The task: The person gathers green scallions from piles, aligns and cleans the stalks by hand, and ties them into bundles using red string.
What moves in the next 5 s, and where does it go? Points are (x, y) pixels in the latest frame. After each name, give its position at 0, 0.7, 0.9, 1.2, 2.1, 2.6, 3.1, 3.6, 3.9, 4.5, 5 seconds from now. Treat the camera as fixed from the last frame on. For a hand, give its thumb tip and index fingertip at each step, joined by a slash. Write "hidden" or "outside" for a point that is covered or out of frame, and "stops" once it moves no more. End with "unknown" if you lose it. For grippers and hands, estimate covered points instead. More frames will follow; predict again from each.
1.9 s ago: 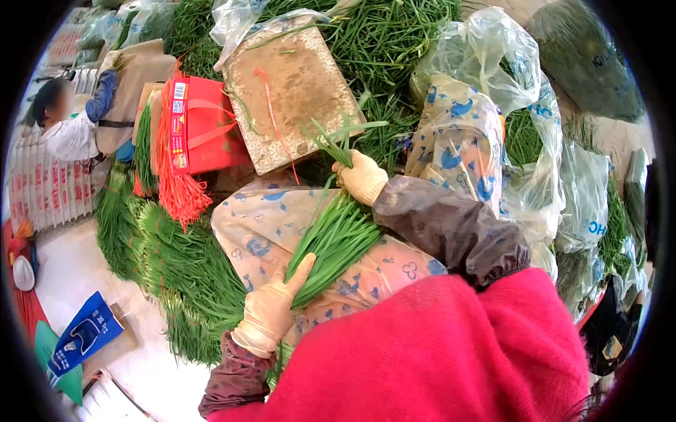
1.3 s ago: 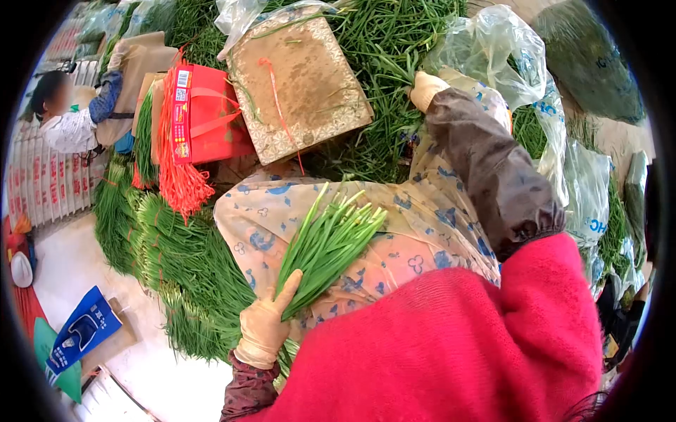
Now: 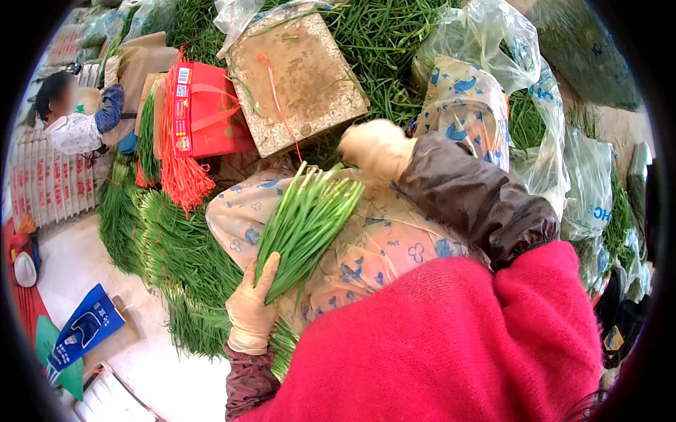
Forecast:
bunch of green scallions: (304, 227) (302, 218) (302, 216) (304, 212) (304, 212) (293, 206) (292, 197) (275, 195) (271, 194) (268, 191) (274, 191)
left hand: (274, 291)/(278, 255) (278, 282)/(271, 247) (289, 274)/(269, 242) (289, 272)/(269, 239) (294, 286)/(295, 255) (292, 282)/(303, 251) (283, 276)/(305, 245) (275, 268)/(302, 236) (274, 267)/(295, 238) (265, 267)/(289, 231) (271, 266)/(293, 231)
right hand: (355, 158)/(356, 152) (348, 188)/(344, 154) (355, 193)/(347, 163) (356, 191)/(350, 179) (323, 164)/(310, 136) (339, 151)/(332, 108) (320, 138)/(314, 123) (330, 178)/(342, 167) (311, 246)/(317, 246) (399, 131)/(386, 110) (373, 63)/(368, 56)

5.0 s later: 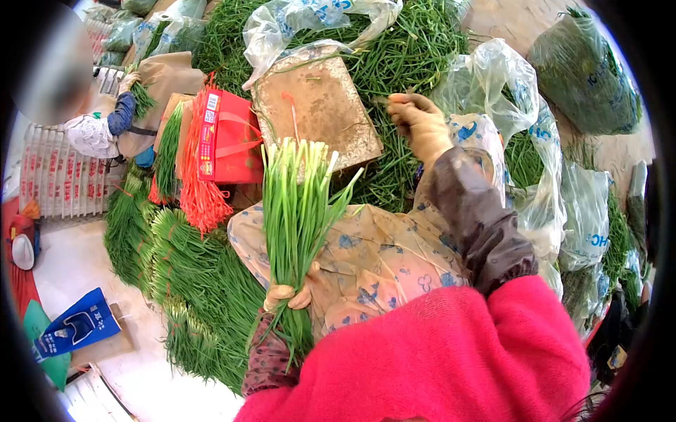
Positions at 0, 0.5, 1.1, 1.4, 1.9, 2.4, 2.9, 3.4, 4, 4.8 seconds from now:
bunch of green scallions: (296, 222) (296, 215) (294, 214) (331, 223) (348, 231) (379, 9) (325, 233) (298, 175) (327, 127) (332, 112)
left hand: (287, 291)/(310, 260) (285, 289)/(313, 256) (296, 288)/(321, 259) (335, 297)/(340, 265) (347, 301)/(357, 270) (325, 270)/(324, 227) (320, 220)/(306, 169) (275, 176)/(272, 165) (311, 152)/(307, 140) outside/(330, 14)
right hand: (392, 111)/(387, 104) (334, 178)/(320, 170) (375, 180)/(363, 163) (380, 160)/(337, 131) (371, 162)/(351, 151) outside (233, 204)/(213, 162) (328, 190)/(305, 156) (321, 151)/(300, 122) outside

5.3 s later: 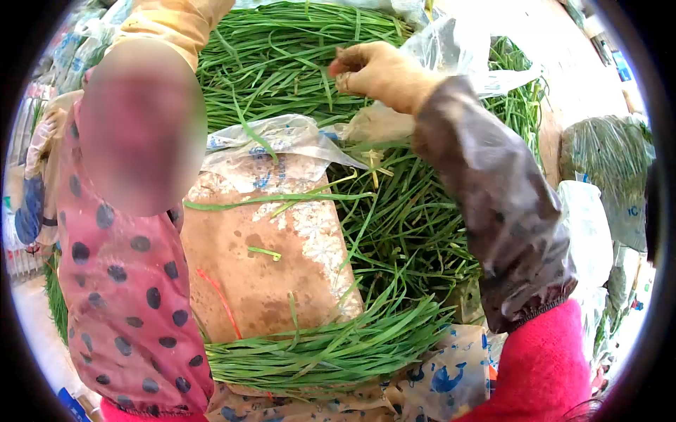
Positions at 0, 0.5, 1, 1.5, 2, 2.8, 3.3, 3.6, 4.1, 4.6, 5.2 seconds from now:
bunch of green scallions: (280, 90) (280, 90) (295, 95) (310, 100) (316, 116) (318, 109) (278, 174) (278, 187) (157, 255) (197, 402) (118, 323)
clear plastic bag with blue print: (338, 16) (290, 121) (319, 55) (230, 39) (277, 46) (285, 44) (265, 26) (270, 56) stops
right hand: (338, 88)/(335, 75) (325, 45)/(331, 21) (310, 71)/(313, 46) (385, 77)/(389, 51) (358, 94)/(362, 71) (294, 56)/(298, 36) (313, 100)/(324, 68) (339, 126)/(378, 113) (247, 393)/(212, 328) unknown

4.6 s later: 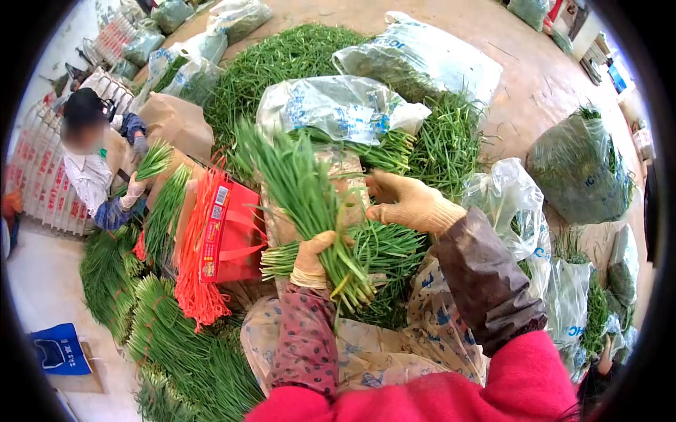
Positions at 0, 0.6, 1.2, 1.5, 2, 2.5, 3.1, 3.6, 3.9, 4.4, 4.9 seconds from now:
bunch of green scallions: (304, 206) (298, 158) (310, 123) (373, 151) (395, 313) (374, 338) (353, 384) (339, 366) (341, 353) (347, 354) (339, 369)
left hand: (329, 235)/(340, 226) (316, 187)/(303, 166) (313, 201)/(275, 173) (376, 262)/(397, 237) (384, 311)/(398, 301) (372, 393)/(370, 376) outside/(342, 399) (326, 404)/(328, 377) (304, 398)/(309, 362) (294, 386)/(322, 361) (296, 381)/(315, 360)
right hand: (367, 207)/(369, 181) (320, 199)/(303, 150) (293, 140)/(291, 121) (352, 168)/(344, 151) (413, 382)/(397, 371) (421, 284)/(390, 277) (452, 227)/(443, 225) (372, 358)/(361, 302) (413, 279)/(400, 278) (389, 334)/(401, 296) (355, 368)/(345, 337)

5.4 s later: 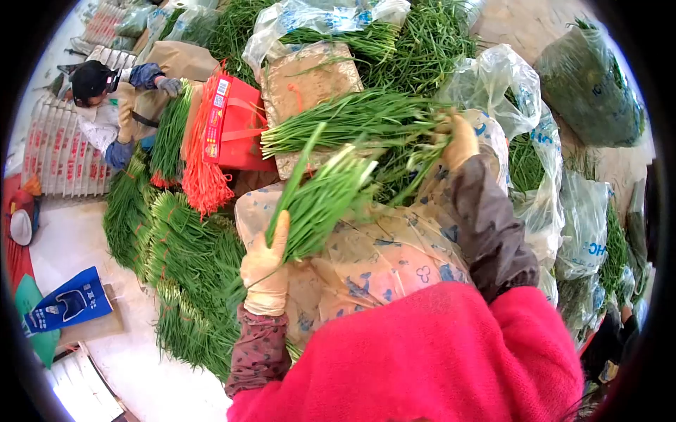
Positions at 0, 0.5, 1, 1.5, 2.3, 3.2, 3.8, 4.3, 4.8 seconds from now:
bunch of green scallions: (317, 209) (286, 182) (291, 184) (294, 196) (291, 189) (297, 185) (309, 203) (317, 214) (315, 211)
left hand: (270, 250)/(285, 213) (246, 242)/(250, 201) (254, 240)/(252, 199) (255, 242)/(258, 205) (257, 236)/(261, 198) (258, 226)/(264, 193) (269, 231)/(272, 206) (271, 228)/(285, 206) (271, 232)/(279, 208)
right hand: (442, 109)/(436, 116) (351, 190)/(340, 173) (344, 235)/(343, 225) (440, 268)/(422, 257) (329, 243)/(331, 236) (365, 230)/(362, 223) (309, 170)/(312, 153) (347, 186)/(348, 179) (375, 155)/(379, 151)

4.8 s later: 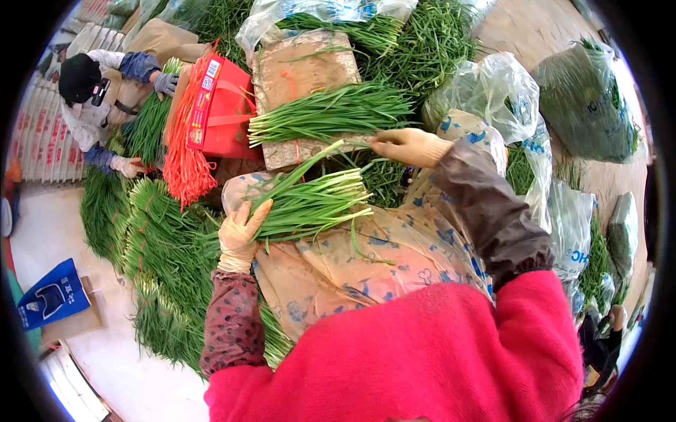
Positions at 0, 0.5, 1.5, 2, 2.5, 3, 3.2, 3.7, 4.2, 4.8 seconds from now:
bunch of green scallions: (306, 206) (297, 198) (274, 174) (275, 178) (270, 168) (282, 174) (281, 171) (276, 172) (280, 159) (276, 172)
few stray scallion leaves: hidden hidden hidden hidden hidden (385, 204) (450, 173) hidden hidden hidden
left hand: (258, 227)/(269, 202) (257, 227)/(257, 197) (249, 214)/(242, 181) (246, 219)/(236, 185) (245, 215)/(240, 191) (248, 219)/(247, 206) (244, 225)/(248, 209) (242, 229)/(246, 212) (249, 224)/(254, 196) (259, 218)/(267, 196)
right hand: (376, 152)/(377, 147) (406, 148)/(408, 131) (311, 164)/(317, 157) (449, 154)/(432, 164) (309, 197)/(315, 191) (416, 221)/(414, 229) (465, 204)/(447, 200) (326, 149)/(313, 114) (366, 73)/(363, 81) (290, 151)/(284, 144)

